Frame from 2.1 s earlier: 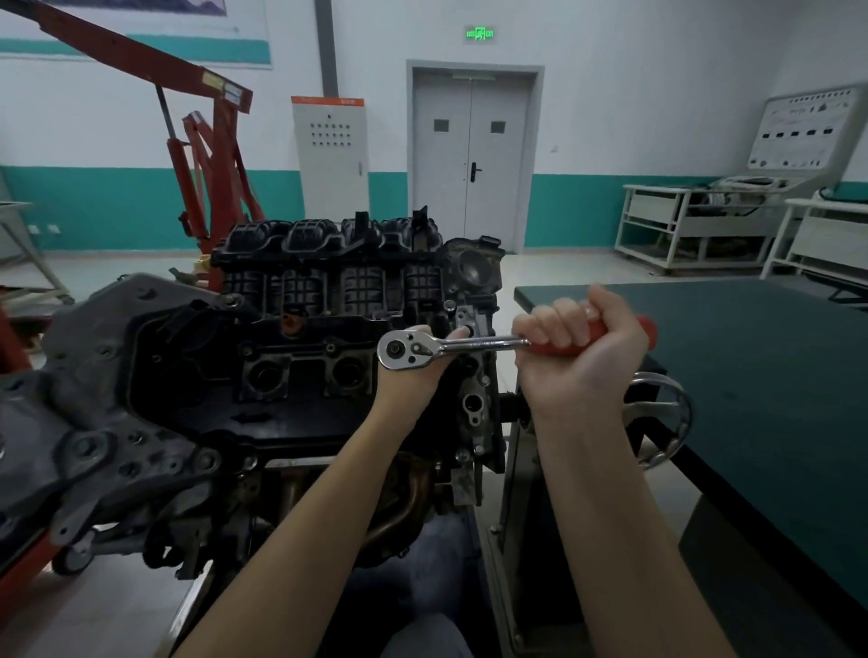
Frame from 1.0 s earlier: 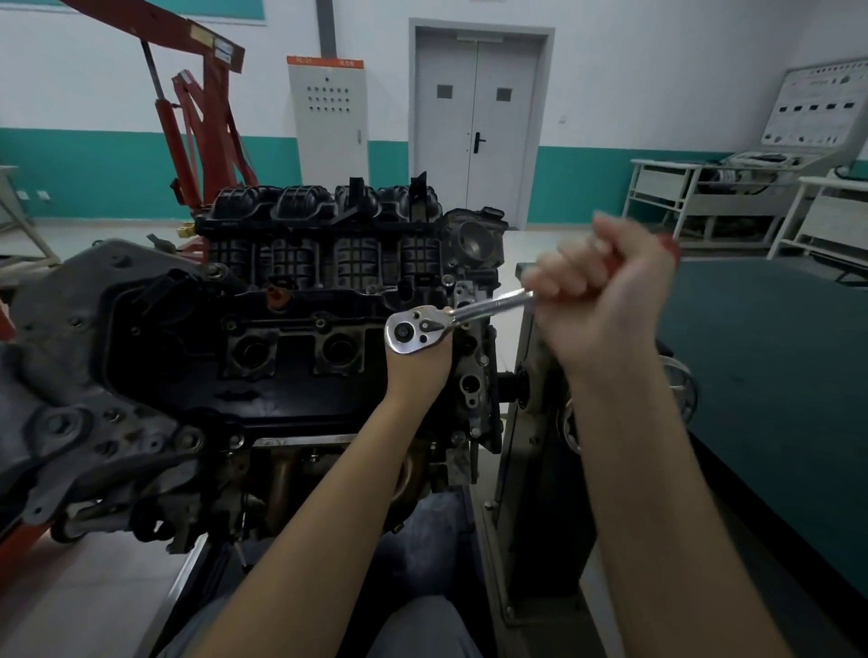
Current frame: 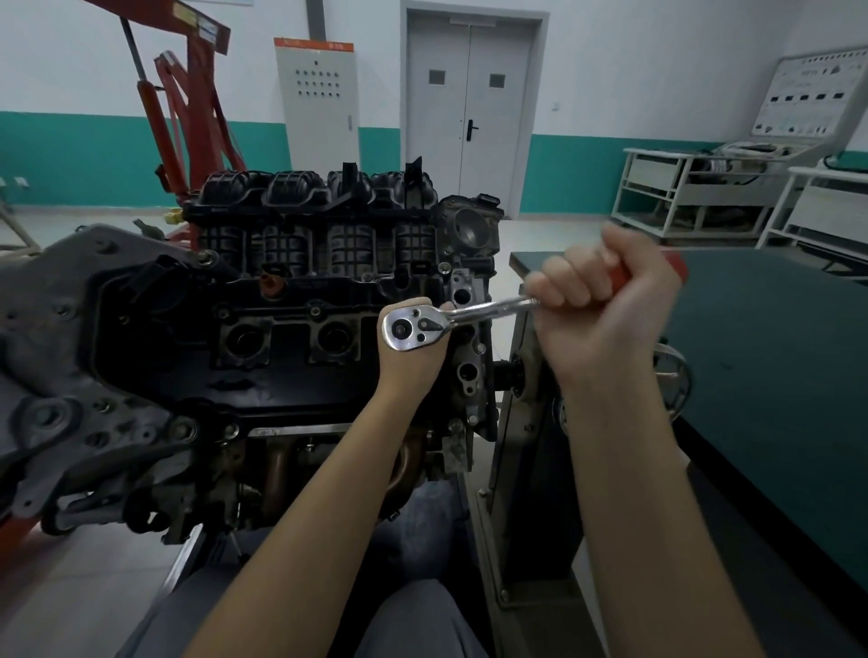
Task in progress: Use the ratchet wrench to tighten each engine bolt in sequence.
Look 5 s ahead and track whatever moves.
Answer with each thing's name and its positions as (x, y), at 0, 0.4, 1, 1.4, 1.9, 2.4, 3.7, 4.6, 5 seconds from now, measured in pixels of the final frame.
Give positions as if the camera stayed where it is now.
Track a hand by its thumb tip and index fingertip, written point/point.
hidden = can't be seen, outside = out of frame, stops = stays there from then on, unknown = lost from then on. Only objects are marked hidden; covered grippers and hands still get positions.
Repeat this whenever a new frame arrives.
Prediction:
red-handled ratchet wrench with socket extension: (523, 303) (526, 305) (522, 353) (522, 286) (519, 277) (527, 350) (524, 342) (530, 329) (527, 322)
right hand: (590, 230)/(616, 269) (597, 240)/(625, 280) (605, 317)/(619, 364) (570, 208)/(606, 240) (568, 196)/(602, 224) (612, 311)/(623, 358) (602, 303)/(626, 350) (612, 284)/(634, 326) (599, 266)/(625, 312)

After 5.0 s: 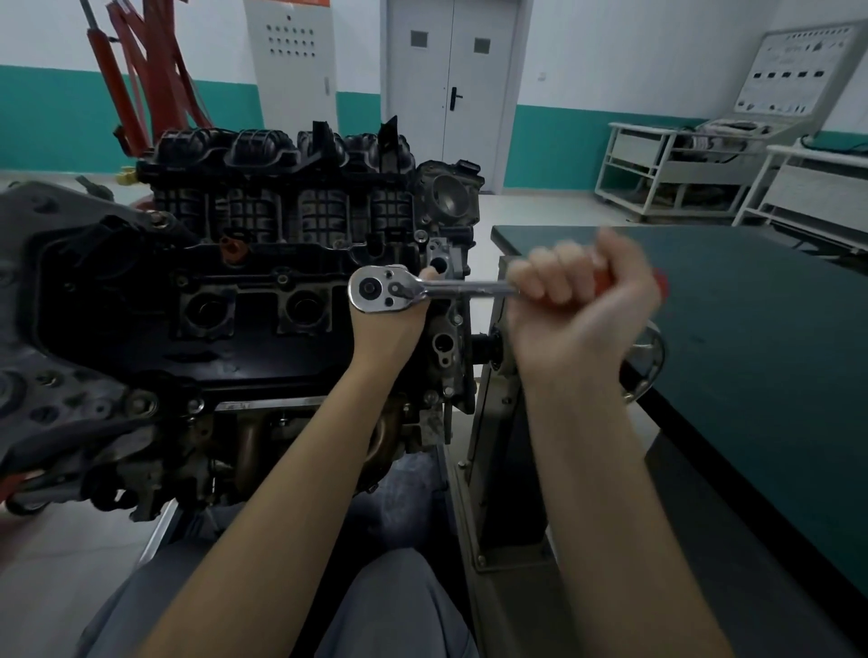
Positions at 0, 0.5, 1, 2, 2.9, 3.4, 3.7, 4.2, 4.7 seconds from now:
red-handled ratchet wrench with socket extension: (502, 289) (505, 236) (511, 303) (503, 240) (509, 288) (504, 245) (502, 328) (506, 250) (509, 283)
right hand: (575, 228)/(600, 275) (556, 148)/(595, 179) (598, 255)/(617, 300) (553, 152)/(592, 181) (582, 229)/(607, 273) (560, 160)/(596, 193) (584, 296)/(598, 347) (561, 168)/(596, 200) (589, 219)/(614, 262)

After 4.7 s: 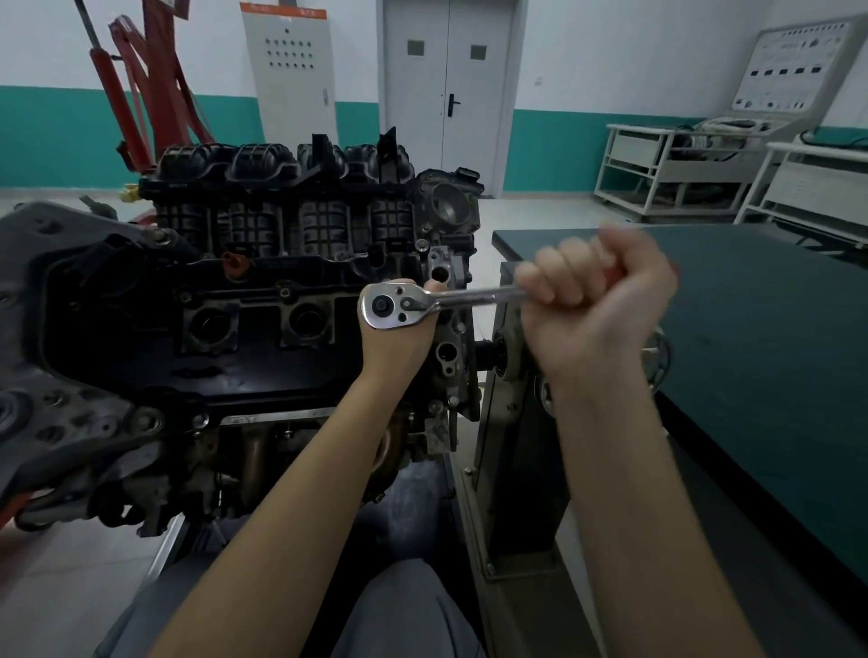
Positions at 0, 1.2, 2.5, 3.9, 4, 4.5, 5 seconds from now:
red-handled ratchet wrench with socket extension: (511, 293) (513, 328) (506, 275) (506, 254) (512, 289) (512, 261) (509, 336)
right hand: (591, 229)/(617, 271) (596, 289)/(613, 336) (566, 200)/(599, 238) (559, 166)/(592, 198) (575, 219)/(607, 260) (572, 173)/(602, 210) (598, 300)/(608, 349)

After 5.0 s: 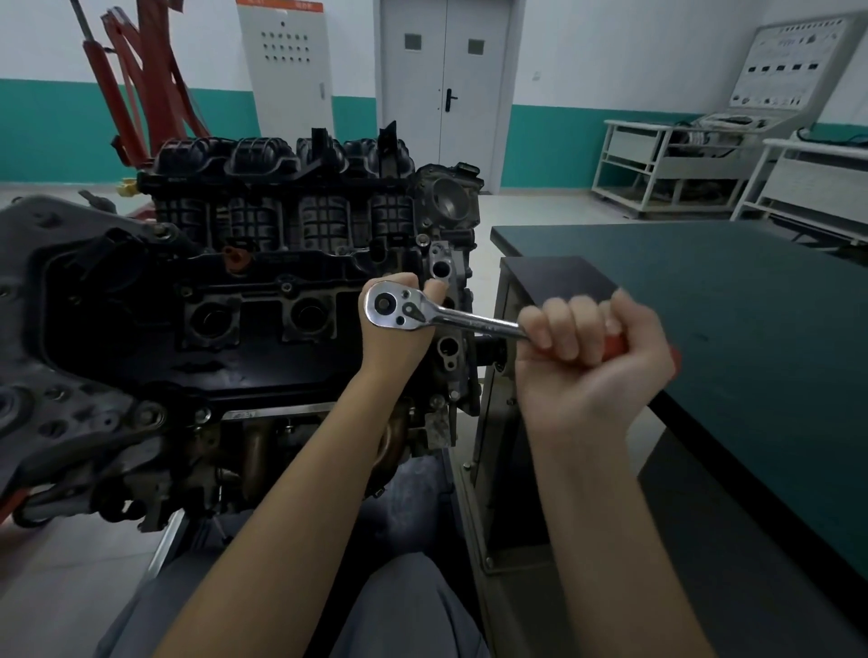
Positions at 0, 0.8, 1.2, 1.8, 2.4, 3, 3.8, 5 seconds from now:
red-handled ratchet wrench with socket extension: (513, 330) (519, 289) (517, 295) (511, 252) (513, 252) (515, 295) (509, 244) (500, 349)
left hand: (439, 287)/(406, 313) (439, 286)/(416, 313) (439, 286)/(414, 313) (445, 277)/(426, 311) (450, 279)/(431, 313) (439, 284)/(420, 319) (447, 277)/(427, 310) (432, 272)/(403, 309)
right hand: (602, 293)/(613, 342) (596, 221)/(621, 262) (592, 231)/(614, 274) (561, 167)/(597, 197) (567, 170)/(602, 202) (595, 236)/(620, 276) (559, 159)/(596, 190) (586, 320)/(597, 374)

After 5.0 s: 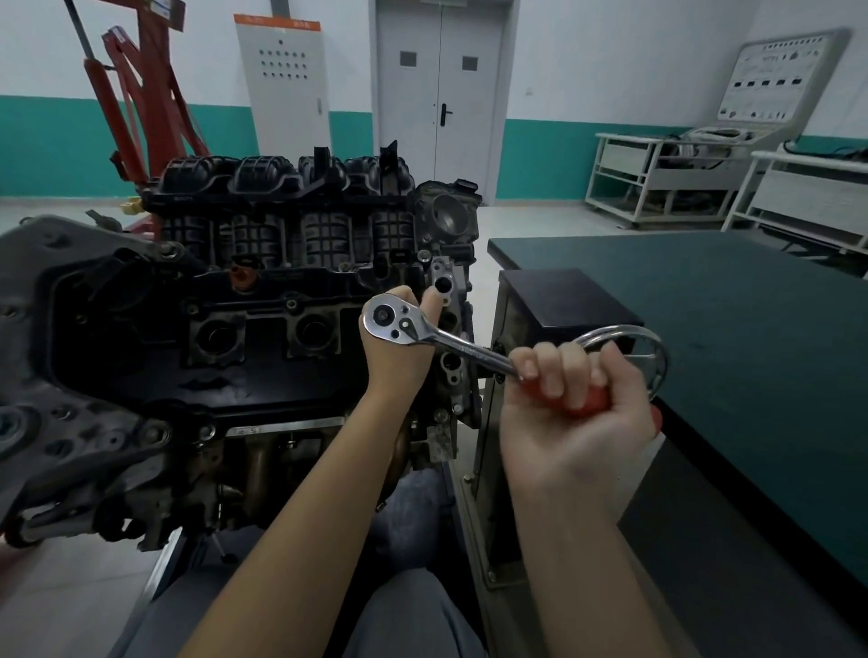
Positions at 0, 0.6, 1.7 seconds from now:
red-handled ratchet wrench with socket extension: (505, 365) (542, 266) outside
left hand: (436, 288)/(408, 325) (438, 244)/(427, 259) (832, 447)/(843, 447)
right hand: (589, 336)/(601, 390) (648, 212)/(653, 252) outside

